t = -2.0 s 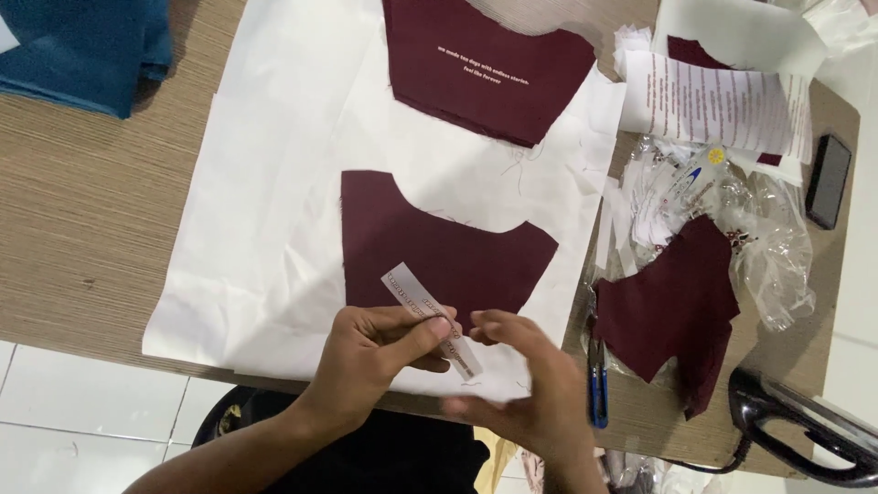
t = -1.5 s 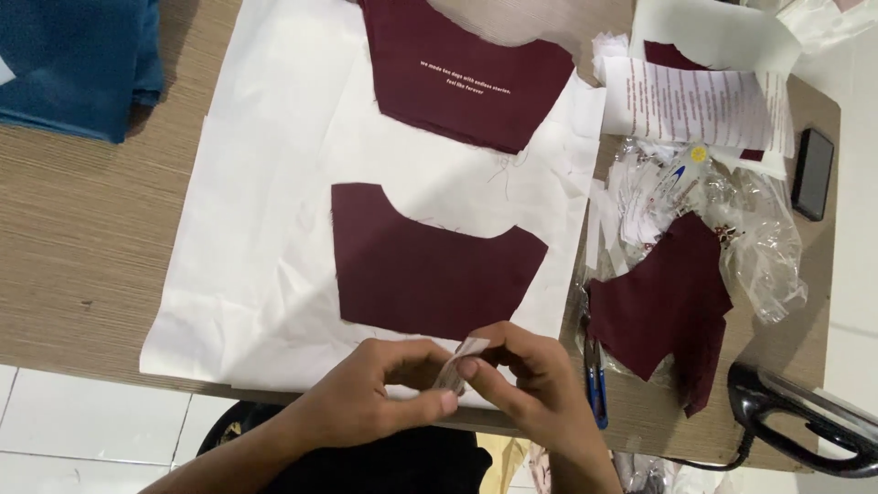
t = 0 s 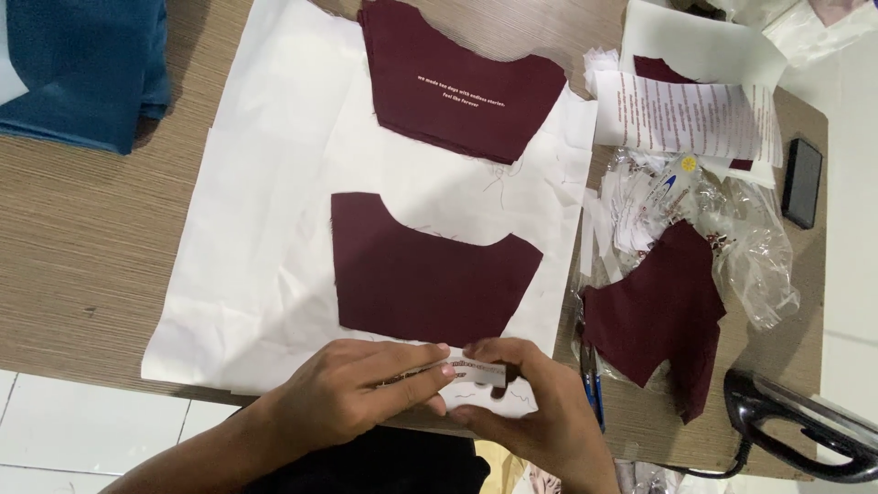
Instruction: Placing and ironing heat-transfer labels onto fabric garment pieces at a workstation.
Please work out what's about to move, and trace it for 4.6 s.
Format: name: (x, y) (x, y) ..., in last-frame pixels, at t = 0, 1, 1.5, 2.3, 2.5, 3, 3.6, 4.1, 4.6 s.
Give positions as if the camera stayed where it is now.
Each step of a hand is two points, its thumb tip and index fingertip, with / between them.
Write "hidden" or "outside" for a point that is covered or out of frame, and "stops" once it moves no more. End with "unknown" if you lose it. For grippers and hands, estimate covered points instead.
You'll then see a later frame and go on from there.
translucent heat-transfer label strip: (460, 370) (435, 377) (436, 367) (428, 287) stops
left hand: (449, 401)/(449, 371) (410, 396)/(422, 377) (404, 343)/(431, 332) (361, 307)/(342, 249) (392, 336)/(373, 270) (415, 348)/(395, 286) (416, 346)/(393, 283) (412, 341)/(391, 284) (408, 341)/(392, 282)
right hand: (456, 405)/(479, 364) (464, 388)/(471, 388) (460, 376)/(472, 369) (454, 312)/(465, 277) (450, 323)/(466, 291) (450, 327)/(473, 297) (454, 326)/(471, 302) stops

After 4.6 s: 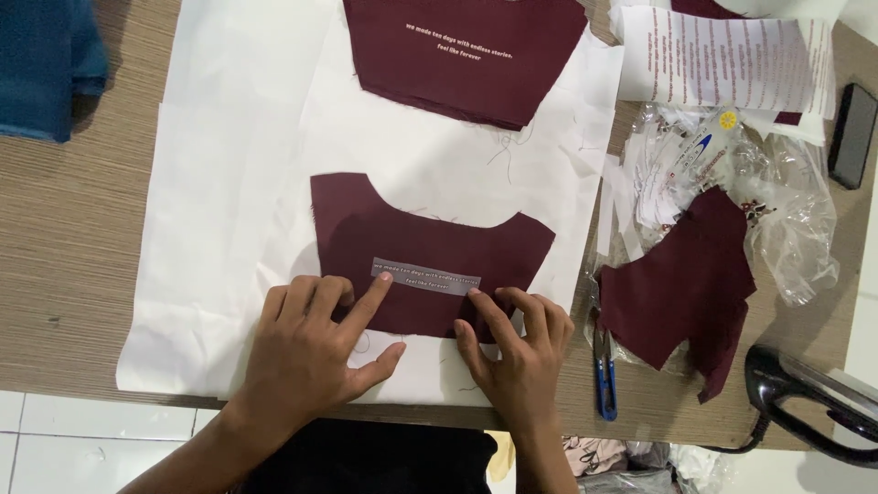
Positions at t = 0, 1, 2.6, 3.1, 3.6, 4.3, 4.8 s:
black and silver clothes iron: (815, 401) (815, 401) (825, 387) (793, 367) (733, 329) (686, 325) (661, 323)
left hand: (404, 341)/(384, 278) (371, 324)/(383, 278) unknown
right hand: (461, 317)/(473, 296) (467, 293)/(472, 289) outside/(853, 376) unknown

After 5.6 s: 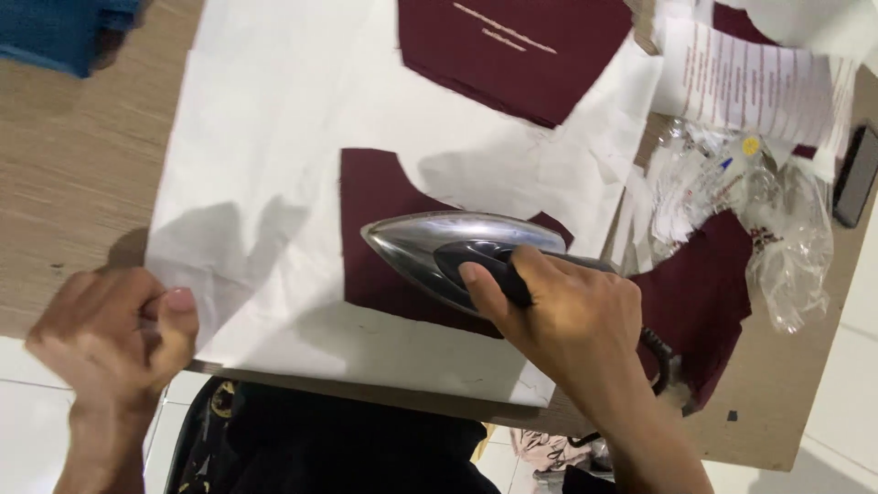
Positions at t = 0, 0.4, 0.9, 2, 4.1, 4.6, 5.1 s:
black and silver clothes iron: (473, 261) (414, 253) (414, 244) (416, 242) (863, 451) (816, 432) (816, 432)
left hand: (173, 290)/(155, 327) (156, 287)/(145, 333) (151, 291)/(139, 338) (150, 290)/(140, 337) unknown
right hand: (469, 272)/(537, 304) (428, 259)/(491, 283) (431, 256)/(491, 280) (433, 253)/(494, 280) outside (779, 455)/(769, 453) (659, 345)/(671, 334)

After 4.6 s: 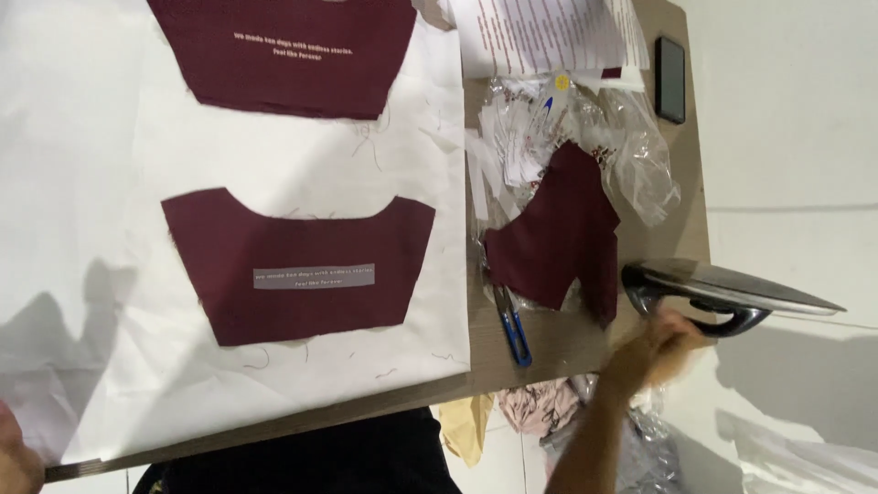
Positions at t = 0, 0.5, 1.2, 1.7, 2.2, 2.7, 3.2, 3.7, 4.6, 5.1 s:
right hand: (669, 323)/(664, 325) (537, 269)/(548, 257) (263, 370)/(287, 264) (233, 372)/(239, 271) (301, 352)/(325, 267) (319, 349)/(348, 265) (285, 362)/(307, 269) (226, 372)/(229, 272) (298, 347)/(308, 267) (227, 355)/(222, 270)

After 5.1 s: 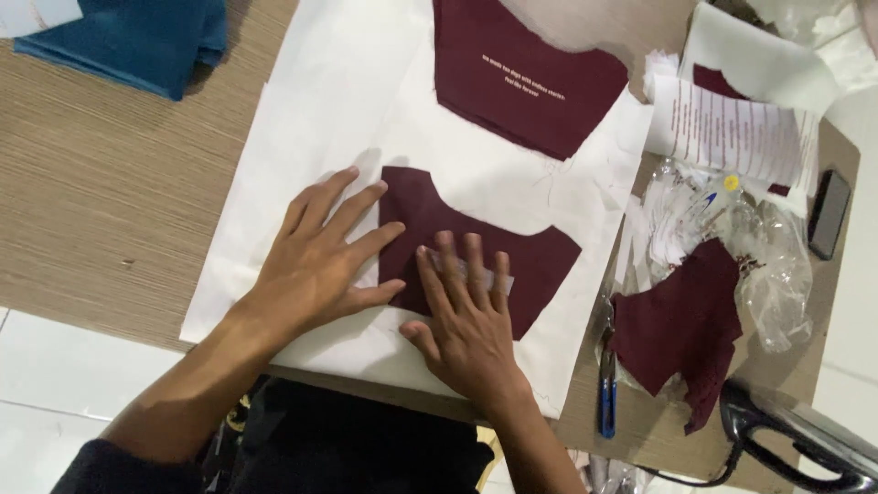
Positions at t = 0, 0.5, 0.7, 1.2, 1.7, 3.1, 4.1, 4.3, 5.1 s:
translucent heat-transfer label strip: (464, 272) (431, 262) (429, 264) (448, 268) (445, 264) (508, 280) hidden hidden hidden
black and silver clothes iron: (798, 436) (798, 436) (798, 436) (798, 436) (798, 436) (798, 436) (798, 436) (798, 436) (861, 462)
left hand: (404, 283)/(401, 224) (399, 284)/(392, 225) (399, 286)/(392, 226) (397, 288)/(392, 225) (396, 280)/(421, 251) (394, 286)/(401, 261) (409, 294)/(416, 230) (414, 293)/(410, 214) (261, 216)/(226, 165)
right hand: (403, 320)/(428, 248) (409, 262)/(428, 256) (411, 257)/(427, 257) (442, 258)/(440, 263) (454, 264)/(451, 271) (546, 279)/(542, 286) (508, 303)/(547, 256) (648, 382)/(644, 364) outside

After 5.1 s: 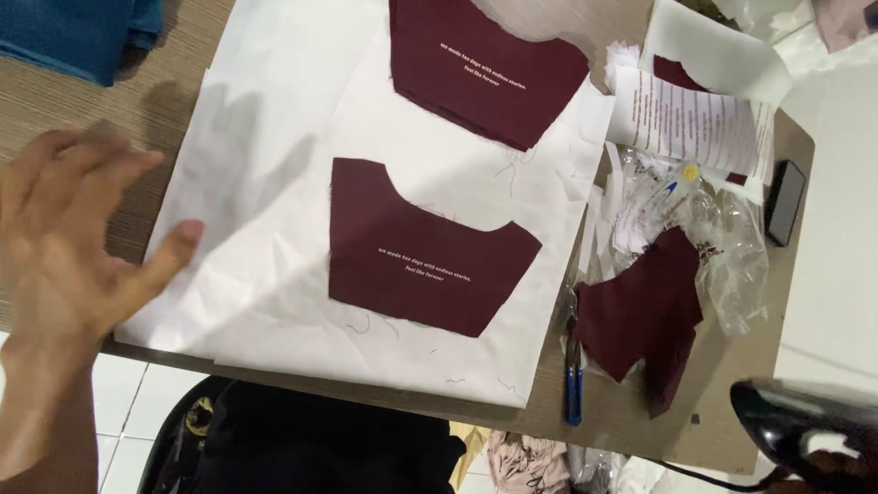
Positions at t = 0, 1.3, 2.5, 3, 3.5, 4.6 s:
black and silver clothes iron: (809, 436) (405, 252) (523, 282) (821, 439) (804, 444) (787, 429)
left hand: (198, 217)/(156, 163) (174, 201)/(131, 168) (161, 215)/(87, 152) (160, 194)/(165, 196) (238, 175)/(231, 137) (357, 192)/(361, 181)
right hand: (845, 454)/(858, 436) (399, 245)/(450, 253) (585, 284)/(582, 300) (877, 491)/(858, 457) (837, 480)/(814, 448) (517, 238)/(533, 234)

